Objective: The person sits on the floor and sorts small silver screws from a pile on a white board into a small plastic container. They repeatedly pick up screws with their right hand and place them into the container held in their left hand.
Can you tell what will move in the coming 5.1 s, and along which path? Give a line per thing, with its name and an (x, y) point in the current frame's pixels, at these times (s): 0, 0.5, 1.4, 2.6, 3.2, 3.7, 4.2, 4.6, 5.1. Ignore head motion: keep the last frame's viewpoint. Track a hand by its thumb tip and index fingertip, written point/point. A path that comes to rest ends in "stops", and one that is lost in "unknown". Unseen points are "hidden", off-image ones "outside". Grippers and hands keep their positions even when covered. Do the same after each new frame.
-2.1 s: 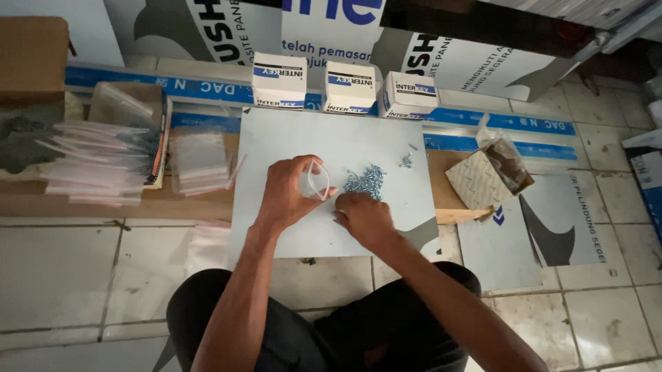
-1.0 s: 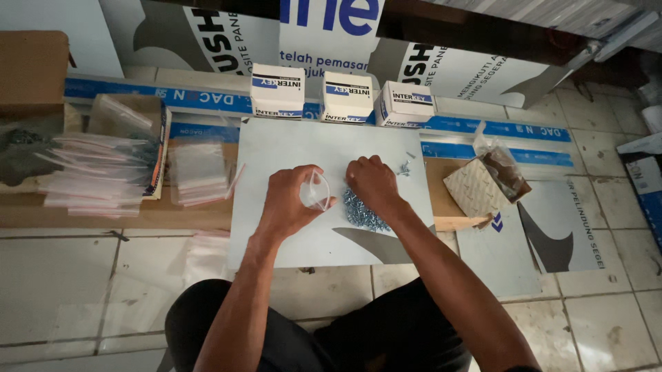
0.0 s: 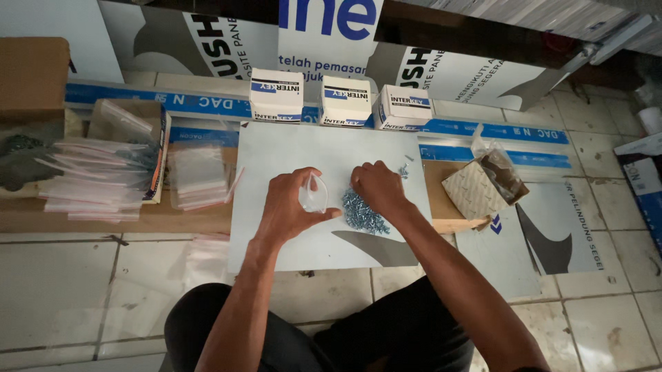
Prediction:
right hand: (356, 181)/(357, 185) (357, 184)/(357, 183) (348, 183)/(340, 178) (352, 187)/(346, 184) (351, 183)/(350, 181) (348, 177)/(344, 174) (349, 184)/(347, 183) (339, 171)/(335, 165) (350, 182)/(351, 178)

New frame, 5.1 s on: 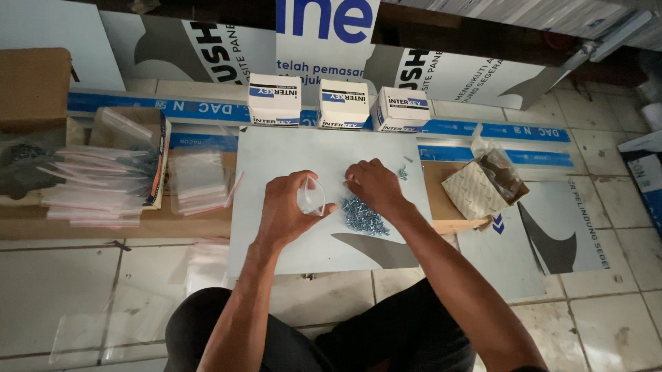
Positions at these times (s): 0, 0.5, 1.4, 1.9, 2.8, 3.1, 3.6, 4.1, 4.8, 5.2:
right hand: (349, 185)/(349, 181) (324, 180)/(322, 174) (351, 182)/(351, 186) (333, 174)/(329, 171) (341, 170)/(342, 171) (339, 173)/(337, 175) (344, 204)/(348, 199) (329, 183)/(328, 179) (346, 211)/(346, 206) (323, 187)/(323, 181)

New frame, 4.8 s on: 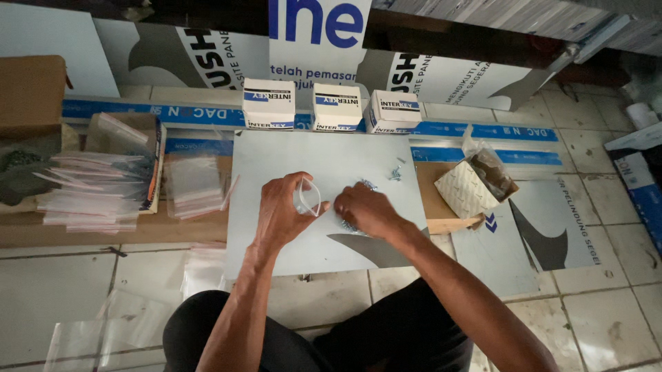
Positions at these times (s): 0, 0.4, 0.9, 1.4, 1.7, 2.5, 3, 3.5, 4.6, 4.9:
right hand: (341, 213)/(340, 208) (317, 189)/(317, 183) (350, 207)/(351, 203) (346, 191)/(346, 186) (326, 182)/(327, 181) (324, 179)/(322, 174) (363, 157)/(358, 153) (379, 191)/(376, 187) stops

